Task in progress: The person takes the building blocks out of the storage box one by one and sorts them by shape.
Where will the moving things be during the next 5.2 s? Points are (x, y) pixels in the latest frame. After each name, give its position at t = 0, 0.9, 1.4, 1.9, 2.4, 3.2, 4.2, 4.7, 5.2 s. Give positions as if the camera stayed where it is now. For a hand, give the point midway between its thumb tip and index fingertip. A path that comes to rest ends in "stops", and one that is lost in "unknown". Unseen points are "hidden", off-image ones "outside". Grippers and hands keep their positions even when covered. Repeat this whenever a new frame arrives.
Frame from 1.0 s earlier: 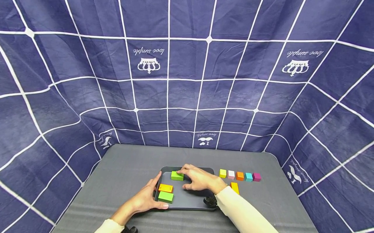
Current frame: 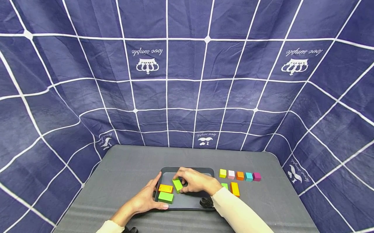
lime green rectangular block: (178, 186) (190, 182) (199, 182) (209, 181) (221, 182) (234, 182) (245, 187) stops
right hand: (174, 189) (187, 186) (196, 185) (206, 184) (219, 184) (233, 185) (245, 189) (243, 192) (243, 189)

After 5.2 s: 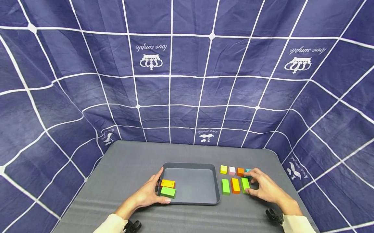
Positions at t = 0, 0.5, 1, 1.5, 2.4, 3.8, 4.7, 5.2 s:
orange rectangular block: (168, 184) (168, 184) (168, 184) (168, 184) (174, 184) (185, 184) (200, 183) (212, 180)
right hand: (244, 185) (229, 178) (201, 178) (178, 181) (170, 191) (180, 188) (196, 187) (209, 184)

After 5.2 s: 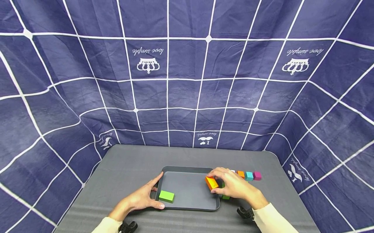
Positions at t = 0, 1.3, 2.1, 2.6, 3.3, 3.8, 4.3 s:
orange rectangular block: (212, 184) (249, 184) (256, 188) stops
right hand: (208, 188) (245, 187) (253, 192) (251, 193) (253, 190) (241, 188) (220, 190)

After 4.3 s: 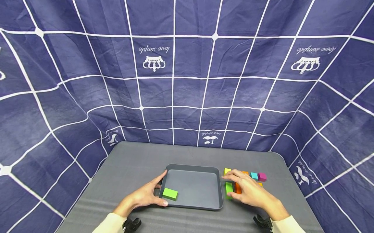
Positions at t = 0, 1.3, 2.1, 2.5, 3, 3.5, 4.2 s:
green rectangular block: (170, 194) (170, 194) (174, 195) (176, 194) (180, 191) (187, 187) (194, 185)
right hand: (223, 190) (172, 196) (170, 201) (171, 200) (175, 195) (182, 190) (189, 188)

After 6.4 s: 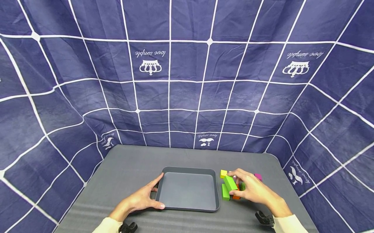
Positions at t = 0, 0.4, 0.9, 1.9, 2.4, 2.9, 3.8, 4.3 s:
green rectangular block: (231, 184) (238, 185) (247, 185) (261, 188) (266, 189) (265, 191) (265, 190) hidden
right hand: (227, 187) (235, 188) (244, 188) (257, 191) (263, 193) (262, 195) (262, 192) (246, 187)

